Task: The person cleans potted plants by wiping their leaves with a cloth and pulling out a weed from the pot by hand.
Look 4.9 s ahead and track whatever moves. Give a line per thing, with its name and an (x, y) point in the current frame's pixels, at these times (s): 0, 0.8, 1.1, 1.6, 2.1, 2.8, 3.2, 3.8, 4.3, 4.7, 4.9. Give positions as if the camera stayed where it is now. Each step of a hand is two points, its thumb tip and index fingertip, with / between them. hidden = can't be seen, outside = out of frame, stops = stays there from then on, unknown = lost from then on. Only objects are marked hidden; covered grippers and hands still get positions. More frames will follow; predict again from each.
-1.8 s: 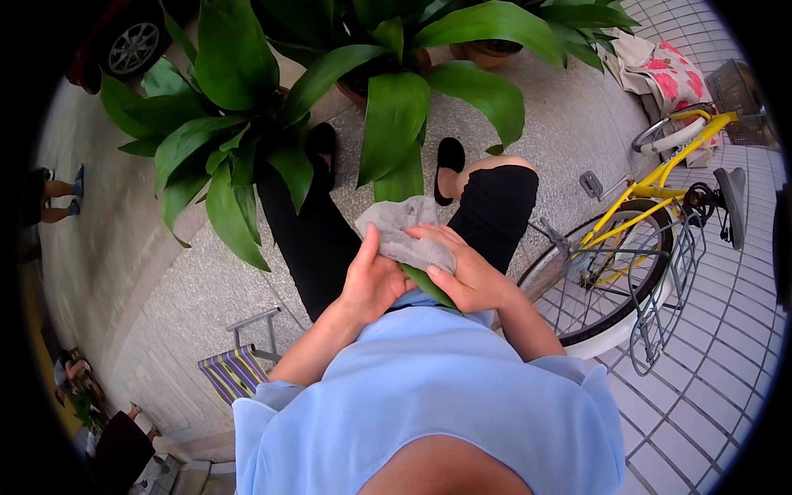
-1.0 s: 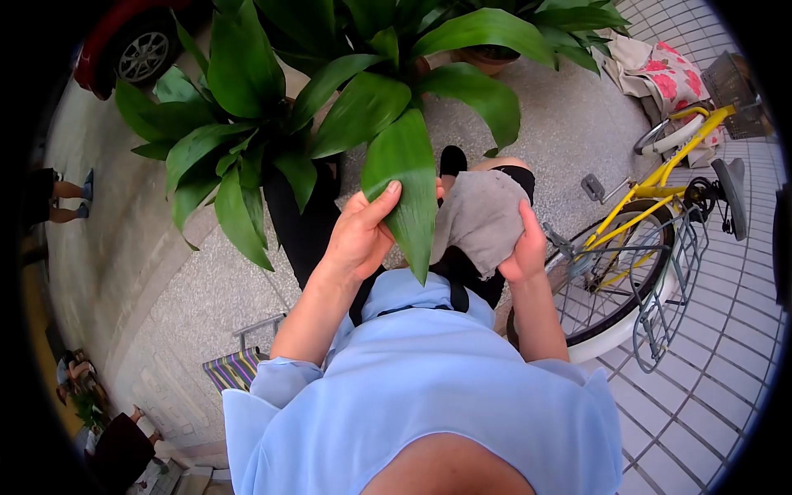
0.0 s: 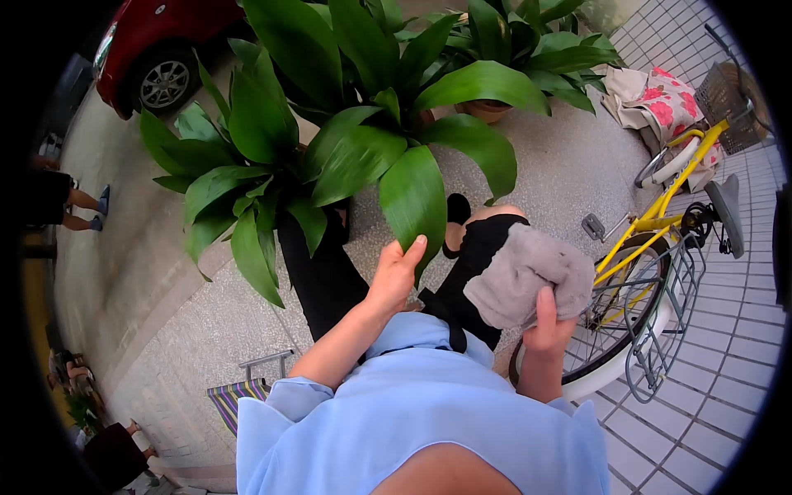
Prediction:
grey cloth: (530, 277) (395, 231) (444, 228) (446, 256) (455, 258) (454, 267) (459, 267) (450, 284) (477, 291) (561, 264) (573, 245)
left hand: (424, 236)/(437, 231) (435, 280)/(447, 270) (428, 284)/(432, 279) (421, 290)/(413, 286) (422, 309)/(403, 312) (433, 348)/(412, 346) (434, 347)/(412, 340) (392, 301)/(378, 251) (430, 248)/(439, 217) (448, 264)/(449, 213) (372, 191)/(354, 155)
right hand: (541, 295)/(547, 258) (423, 237)/(403, 218) (445, 223)/(426, 216) (439, 269)/(433, 248) (447, 263)/(430, 258) (450, 278)/(435, 256) (461, 276)/(446, 250) (454, 290)/(440, 261) (472, 312)/(469, 258) (580, 312)/(561, 244) (598, 269)/(578, 220)

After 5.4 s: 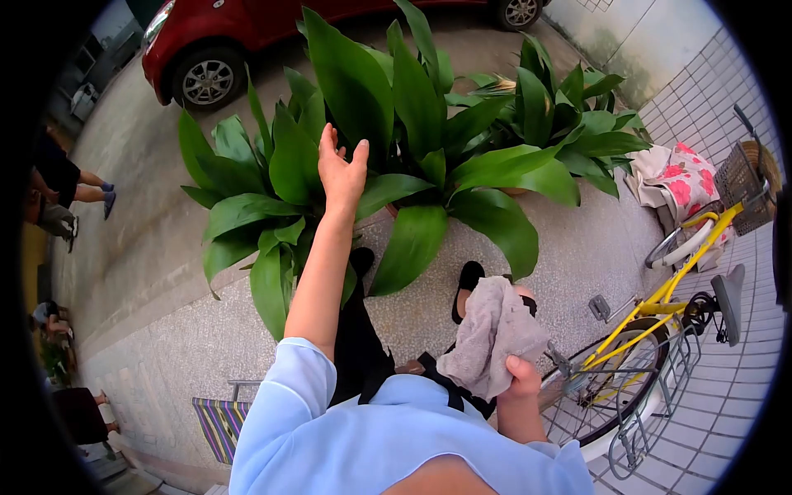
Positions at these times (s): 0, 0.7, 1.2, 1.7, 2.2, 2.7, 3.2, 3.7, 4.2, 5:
grey cloth: (495, 334) (371, 161) (375, 177) (374, 164) (359, 182) (334, 162) (309, 173) (325, 162) (369, 174) (365, 193)
left hand: (363, 140)/(331, 124) (348, 147)/(364, 147) (342, 158)/(349, 147) (299, 170)/(344, 148) (282, 166)/(335, 133) (288, 173)/(305, 149) (272, 184)/(300, 141) (290, 189)/(308, 149) unknown
right hand: (512, 358)/(499, 305) (365, 180)/(366, 156) (378, 167)/(360, 167) (361, 169)/(358, 153) (345, 176)/(339, 146) (322, 216)/(317, 153) (293, 235)/(270, 190) (302, 217)/(292, 165) (353, 190)/(356, 170) (382, 157)/(350, 157)

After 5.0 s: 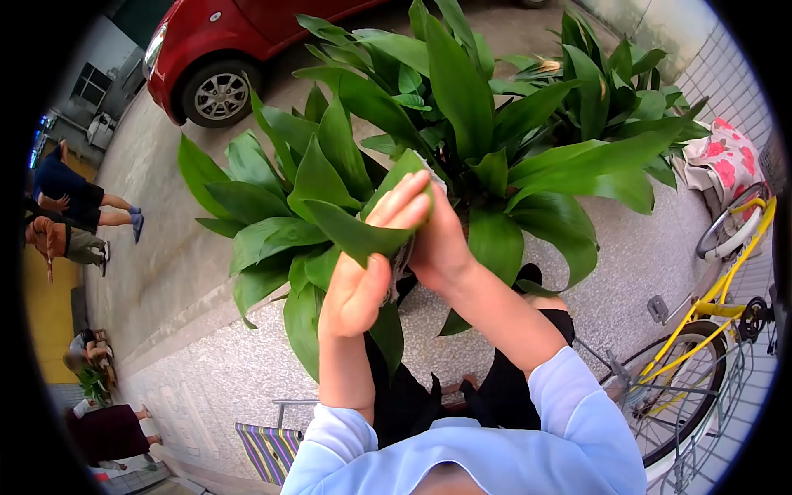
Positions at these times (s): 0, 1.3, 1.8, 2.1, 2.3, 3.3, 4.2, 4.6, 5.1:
grey cloth: (413, 229) (565, 276) (438, 228) (421, 261) (397, 291) (444, 246) (521, 299) (517, 282) (522, 267)
thin-stemmed weed with heart-shaped leaves: (411, 89) (411, 89) (411, 89) (411, 89) (411, 89) (411, 89) (407, 105) (396, 118) (395, 134)
left hand: (381, 262)/(424, 198) (445, 280)/(460, 261) (434, 277)/(455, 277) (370, 241)/(422, 241) (348, 244)/(401, 235) (402, 243)/(403, 269) (429, 169)/(427, 167) (434, 156)/(423, 156) (452, 148)/(441, 148)
right hand: (431, 175)/(388, 181) (562, 296)/(581, 234) (437, 230)/(431, 228) (425, 291)/(416, 258) (400, 336)/(389, 286) (439, 255)/(436, 246) (524, 291)/(502, 275) (519, 274)/(500, 256) (529, 243)/(509, 231)

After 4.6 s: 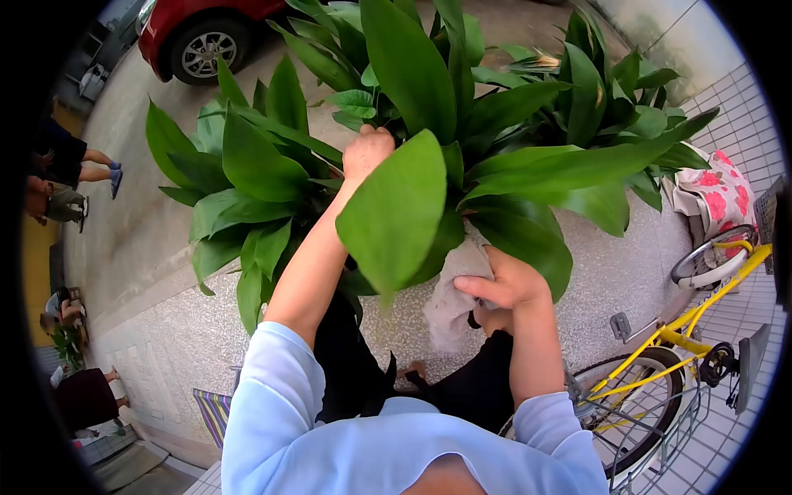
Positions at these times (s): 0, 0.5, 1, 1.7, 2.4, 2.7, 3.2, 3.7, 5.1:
grey cloth: (458, 292) (464, 279) (470, 275) (479, 283) (498, 277) (524, 264) (515, 257) (527, 245) (535, 338)
thin-stemmed weed with heart-shaped leaves: (358, 99) (354, 118) (390, 120) (401, 114) (410, 101) (416, 99) (376, 51) (62, 201) (297, 90)
left hand: (396, 142)/(385, 140) (417, 136)/(405, 134) (401, 149)/(391, 146) (404, 134)/(407, 126) (413, 136)/(415, 131) (423, 134)/(425, 140) (381, 92)/(384, 101) (89, 199)/(98, 162) (366, 138)/(336, 124)
right hand: (460, 286)/(446, 260) (475, 255)/(458, 236) (488, 245)/(459, 245) (497, 258)/(461, 240) (527, 232)/(484, 255) (547, 223)/(514, 245) (548, 211)/(514, 214) (562, 210)/(526, 213) (581, 327)/(542, 318)

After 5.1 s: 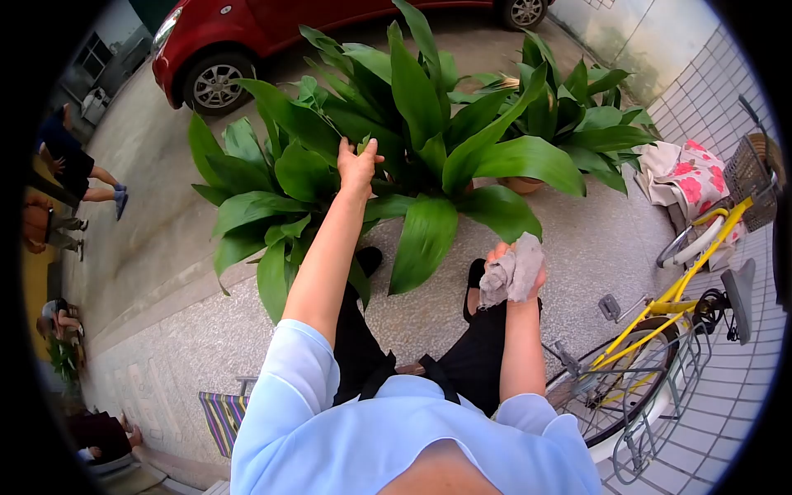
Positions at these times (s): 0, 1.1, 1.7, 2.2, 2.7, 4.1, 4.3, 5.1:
grey cloth: (512, 271) (497, 263) (498, 253) (487, 247) (483, 241) (491, 246) (490, 243) (422, 305)
thin-stemmed weed with heart-shaped leaves: (322, 108) (429, 209) (386, 83) (395, 142) (409, 128) (405, 130) (396, 54) (292, 240)
left hand: (374, 139)/(350, 133) (372, 190)/(383, 170) (388, 131)/(386, 120) (397, 145)/(391, 143) (410, 149)/(410, 147) (417, 162)/(416, 166) (413, 98)/(412, 115) (375, 262)/(389, 279)
right hand: (548, 257)/(514, 252) (533, 244)/(505, 232) (537, 235)/(497, 228) (520, 230)/(486, 224) (516, 224)/(481, 221) (519, 225)/(488, 223) (521, 221)/(490, 222) (439, 287)/(416, 269)

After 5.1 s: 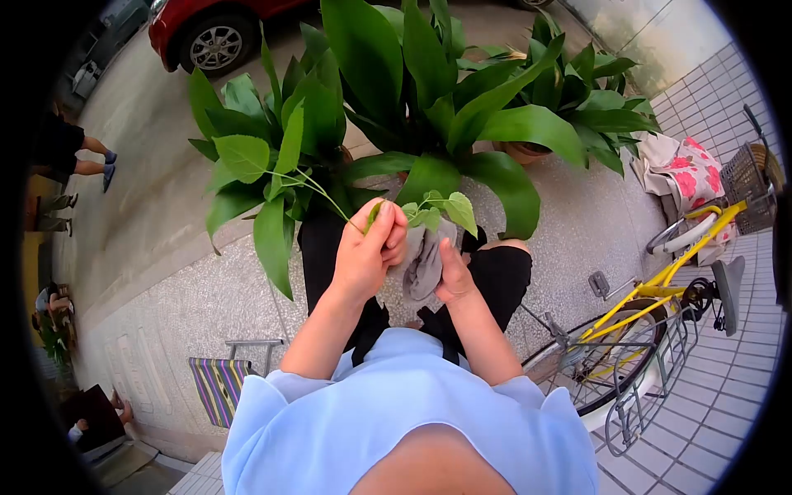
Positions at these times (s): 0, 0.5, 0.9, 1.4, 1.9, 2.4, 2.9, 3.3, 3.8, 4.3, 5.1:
grey cloth: (427, 257) (443, 230) (468, 232) (470, 256) (444, 256) (482, 275) (484, 248) (481, 241) (475, 244) (477, 218) (368, 162)
thin-stemmed weed with heart-shaped leaves: (303, 181) (426, 166) (467, 196) (505, 235) (473, 236) (395, 229) hidden hidden hidden hidden hidden
left hand: (388, 206)/(401, 224) (414, 241)/(404, 212) (438, 262)/(438, 235) (452, 270)/(459, 251) (432, 266)/(432, 260) (392, 258)/(388, 253) (354, 142)/(350, 138) (342, 151)/(340, 154) (376, 162)/(372, 156) (361, 40)/(338, 31) (369, 275)/(383, 247)
right hand: (446, 239)/(421, 222) (439, 219)/(443, 207) (452, 228)/(458, 214) (465, 243)/(474, 236) (438, 251)/(451, 238) (495, 272)/(478, 258) (505, 240)/(478, 248) (500, 238)/(483, 240) (498, 247)/(474, 228) (503, 217)/(491, 193) (405, 149)/(388, 153)

